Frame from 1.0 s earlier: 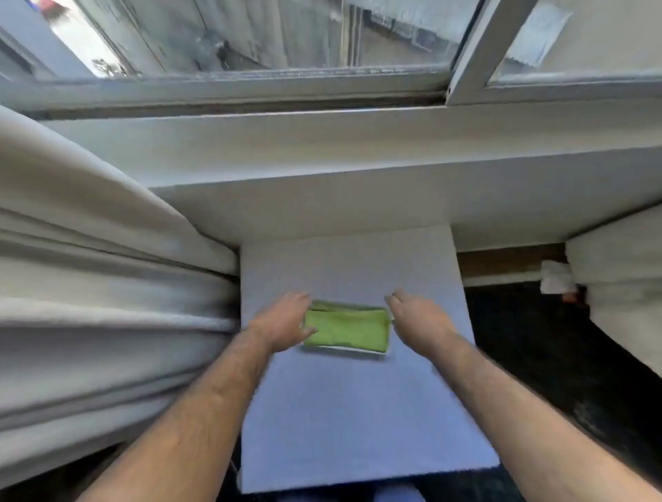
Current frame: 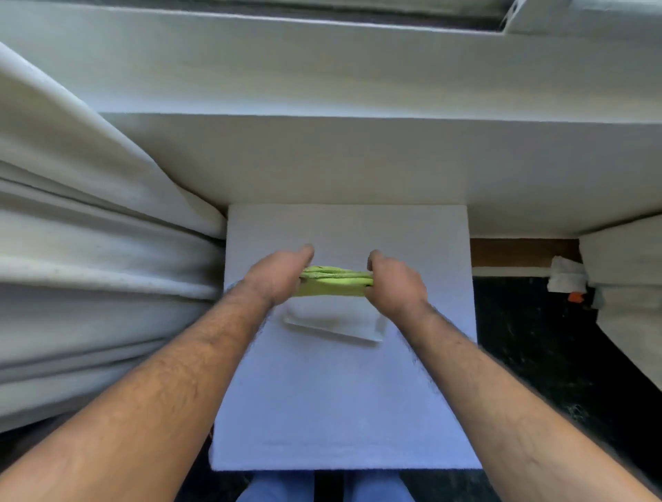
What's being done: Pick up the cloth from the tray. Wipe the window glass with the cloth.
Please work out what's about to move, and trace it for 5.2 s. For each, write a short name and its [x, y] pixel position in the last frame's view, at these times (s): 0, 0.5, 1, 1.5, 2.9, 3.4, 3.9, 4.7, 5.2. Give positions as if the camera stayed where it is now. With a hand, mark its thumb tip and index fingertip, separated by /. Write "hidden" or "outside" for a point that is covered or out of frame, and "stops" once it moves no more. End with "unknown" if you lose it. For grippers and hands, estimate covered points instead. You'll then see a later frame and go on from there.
folded green cloth: [335, 281] outside hidden hidden hidden hidden hidden hidden hidden
left hand: [297, 278]/[302, 267] [251, 6]/outside unknown
right hand: [377, 285]/[373, 270] outside/[488, 3] unknown

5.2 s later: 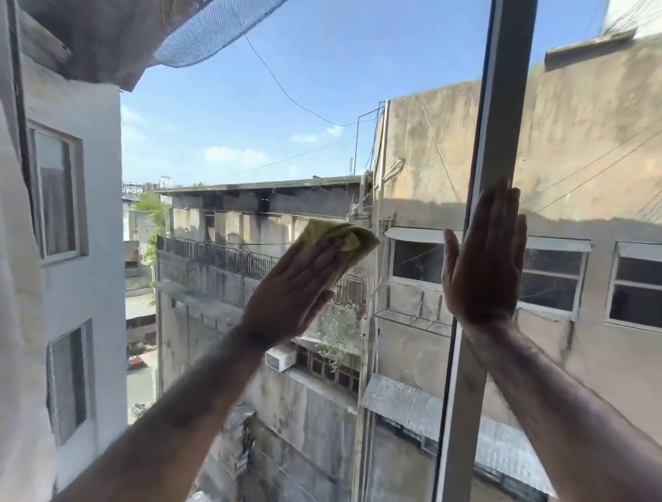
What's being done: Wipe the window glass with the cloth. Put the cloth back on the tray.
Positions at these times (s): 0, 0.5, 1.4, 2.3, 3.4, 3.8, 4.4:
folded green cloth: [333, 250] [350, 279] [362, 210] [360, 233] outside outside outside
left hand: [327, 282]/[338, 248] [342, 313]/[353, 279] [379, 230]/[366, 200] [342, 186]/[353, 151] outside outside outside
right hand: [458, 226]/[504, 189] [459, 227]/[503, 190] [458, 228]/[503, 191] [447, 233]/[500, 191] outside outside outside

